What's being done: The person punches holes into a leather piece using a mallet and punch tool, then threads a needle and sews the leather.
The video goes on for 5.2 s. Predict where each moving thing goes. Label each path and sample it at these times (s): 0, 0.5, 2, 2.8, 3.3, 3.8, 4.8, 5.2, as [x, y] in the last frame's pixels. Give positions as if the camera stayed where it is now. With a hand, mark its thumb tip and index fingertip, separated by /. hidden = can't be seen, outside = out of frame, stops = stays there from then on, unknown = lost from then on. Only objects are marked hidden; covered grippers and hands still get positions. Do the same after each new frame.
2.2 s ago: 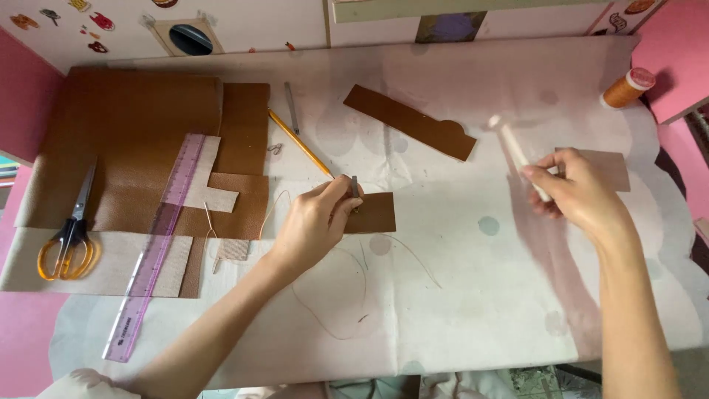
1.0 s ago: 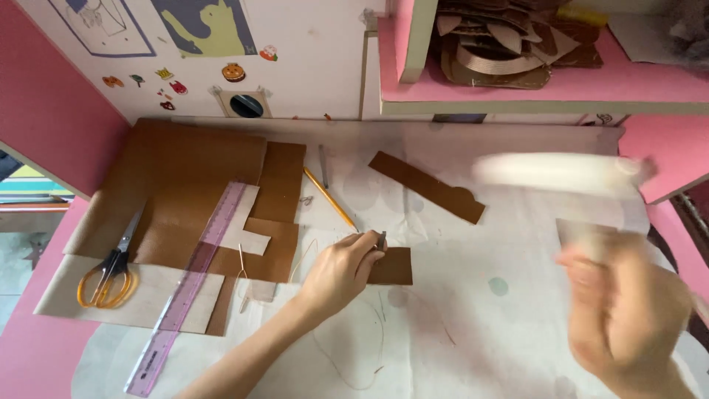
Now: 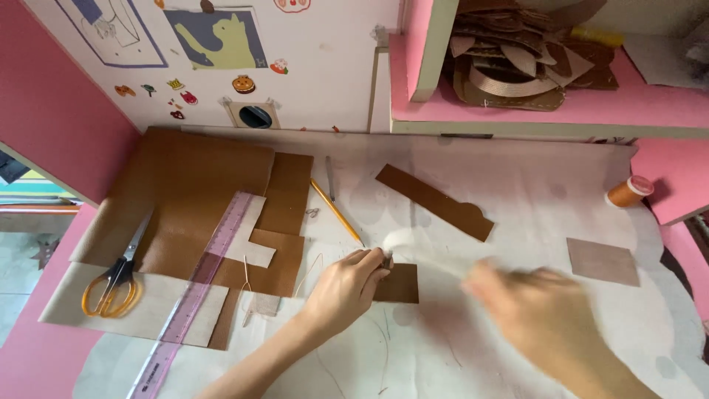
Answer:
white mallet: [430, 256] [526, 201] [413, 205] [413, 204] [421, 195] [434, 246] [564, 261] [437, 255]
metal punch tool: [388, 259] [380, 252] [370, 248] [375, 249] [380, 250] [384, 254] stops
left hand: [378, 267]/[378, 271] [375, 264]/[376, 267] [376, 259]/[373, 255] [382, 261]/[375, 263] [385, 262]/[375, 265] [380, 264]/[373, 269] stops
right hand: [516, 283]/[526, 296] [554, 257]/[562, 271] [392, 275]/[407, 252] [392, 273]/[408, 253] [421, 247]/[431, 249] [498, 287]/[510, 287] [535, 292]/[539, 294] [477, 294]/[492, 295]

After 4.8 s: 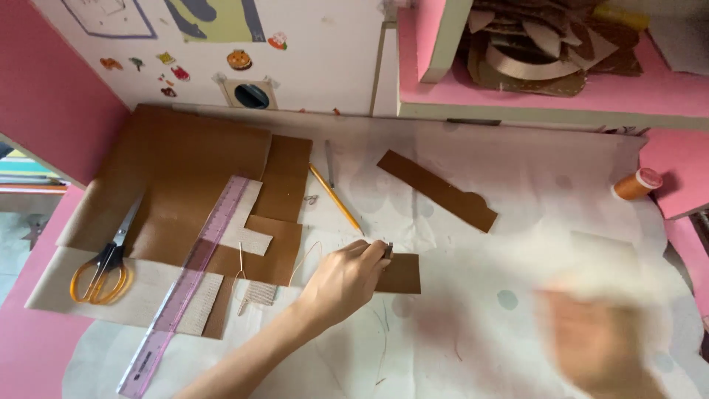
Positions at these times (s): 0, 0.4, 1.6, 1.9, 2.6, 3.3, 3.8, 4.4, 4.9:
white mallet: [576, 260] [440, 249] [402, 201] [399, 202] [399, 203] [621, 142] [586, 190] [647, 231] [480, 213]
metal punch tool: [388, 250] [389, 249] [371, 234] [376, 239] [380, 244] [384, 243] [392, 246] [390, 247] [389, 254]
small stitched brown leather piece: [397, 274] [398, 272] [382, 277] [383, 276] [385, 276] [395, 276] [398, 273] [395, 273] [396, 279]
right hand: [544, 292]/[548, 294] [480, 290]/[496, 291] [391, 271]/[406, 252] [393, 270]/[406, 253] [392, 269]/[407, 254] [608, 243]/[583, 271] [569, 289]/[567, 272] [545, 294]/[539, 286] [502, 269]/[505, 286]

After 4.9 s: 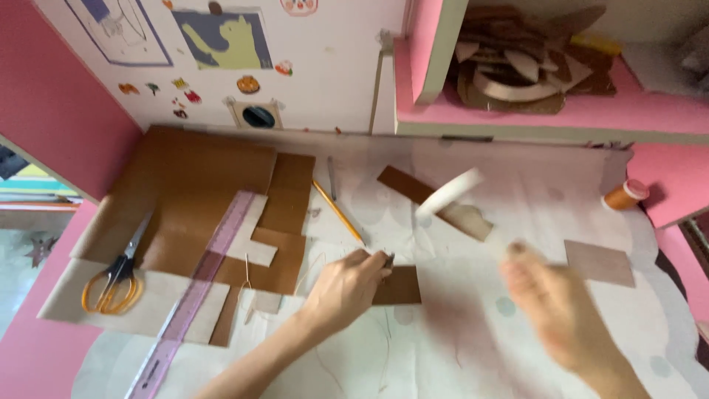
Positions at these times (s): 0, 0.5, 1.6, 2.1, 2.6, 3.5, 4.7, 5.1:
white mallet: [474, 219] [409, 207] [402, 210] [402, 209] [505, 176] [515, 260] [447, 209] [416, 207]
left hand: [378, 269]/[373, 274] [378, 268]/[379, 263] [382, 264]/[374, 264] [383, 266]/[375, 264] [374, 263]/[370, 271] [374, 264]/[369, 273] [384, 268]/[380, 261] [383, 268]/[378, 266]
right hand: [496, 272]/[500, 289] [393, 277]/[412, 255] [392, 277]/[407, 257] [392, 276]/[410, 257] [541, 241]/[535, 271] [533, 295]/[531, 298] [431, 272]/[443, 264] [392, 275]/[415, 258]

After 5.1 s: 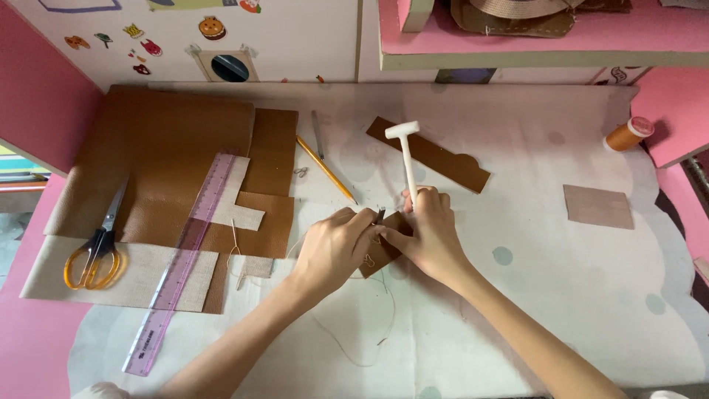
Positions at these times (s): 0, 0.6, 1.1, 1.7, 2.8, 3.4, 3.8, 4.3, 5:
white mallet: [408, 162] [411, 160] [409, 161] [406, 162] [422, 155] [498, 166] [454, 209] [534, 185] [499, 176]
metal punch tool: [380, 216] [360, 201] [362, 204] [364, 205] [374, 214] [378, 218] [379, 221] stops
left hand: [375, 228]/[370, 226] [366, 209]/[368, 210] [372, 218]/[368, 221] [374, 222]/[365, 224] [381, 229]/[369, 231] [381, 229]/[358, 238] [382, 231]/[360, 238] stops
right hand: [386, 235]/[409, 215] [387, 236]/[407, 216] [386, 238]/[406, 216] [387, 241]/[406, 216] [417, 212]/[417, 211] [535, 244]/[528, 245] [519, 266]/[528, 258] [550, 257]/[557, 264] [538, 253]/[536, 230]

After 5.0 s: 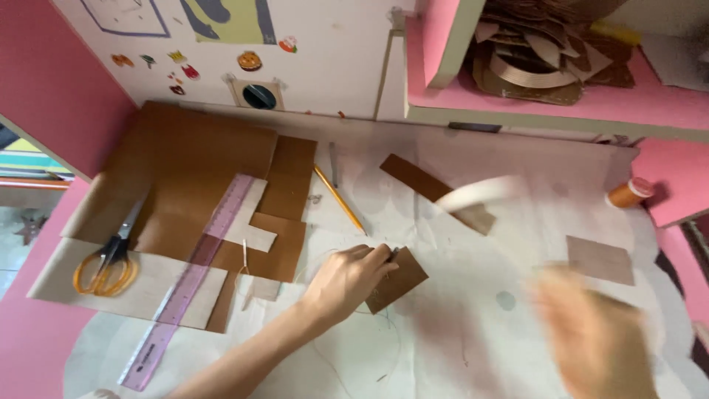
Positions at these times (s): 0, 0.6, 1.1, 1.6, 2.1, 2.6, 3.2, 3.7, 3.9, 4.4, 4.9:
white mallet: [507, 222] [410, 208] [401, 207] [398, 207] [400, 205] [401, 207] [400, 207] [507, 180] [445, 237] [443, 285] [438, 262]
metal punch tool: [393, 254] [386, 248] [390, 252] [376, 241] [377, 243] [378, 244] [381, 248] [385, 249] [385, 251] stops
small stitched brown leather piece: [395, 280] [389, 282] [387, 280] [381, 279] [380, 280] [380, 280] [382, 280] [391, 278] stops
left hand: [392, 265]/[374, 268] [392, 264]/[379, 262] [388, 261]/[380, 259] [385, 259]/[374, 252] [387, 259]/[376, 255] [386, 259]/[370, 258] [388, 262]/[376, 257] [385, 260]/[364, 267] [383, 262]/[366, 267] [386, 264]/[370, 265] [385, 263]/[371, 263]
right hand: [543, 301]/[541, 278] [400, 266]/[411, 256] [392, 271]/[404, 258] [392, 270]/[402, 259] [391, 272]/[402, 259] [392, 273]/[402, 259] [391, 270]/[403, 259] [524, 249]/[510, 266] [498, 286]/[508, 294] [495, 301]/[503, 288] [526, 303]/[518, 294]

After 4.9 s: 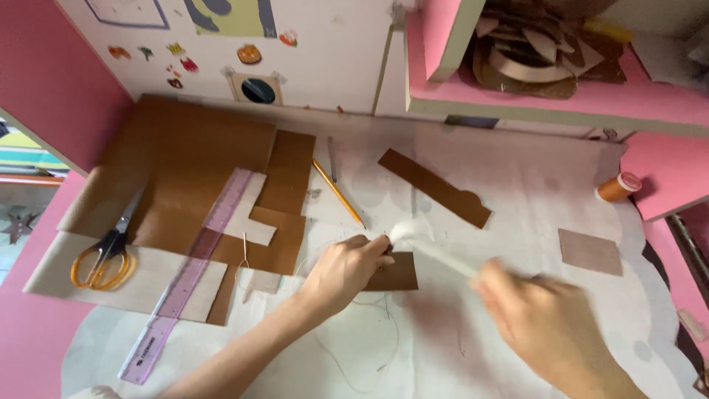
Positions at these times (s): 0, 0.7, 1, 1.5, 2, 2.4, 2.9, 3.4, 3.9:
white mallet: [438, 254] [637, 222] [627, 284] [671, 203] [632, 242] [636, 253] stops
metal punch tool: [389, 246] [391, 243] [391, 247] [385, 243] [345, 207] [372, 228] [389, 254] [314, 165] [275, 181]
small stitched brown leather piece: [391, 273] [392, 267] [391, 268] [391, 270] [373, 238] [398, 260] [403, 264] [409, 253] [452, 247]
left hand: [384, 256]/[371, 256] [388, 259]/[374, 257] [386, 257]/[372, 260] [384, 254]/[368, 258] [359, 219]/[366, 231] [385, 239]/[385, 235] [383, 252]/[398, 254] [324, 195]/[316, 196] [232, 225]/[222, 232]
right hand: [522, 292]/[515, 284] [551, 283]/[550, 269] [561, 284]/[557, 288] [655, 249]/[642, 261] [605, 245]/[612, 276] [450, 240]/[411, 264] [394, 249]/[385, 253] [415, 247]/[408, 244] [456, 242]/[451, 240]

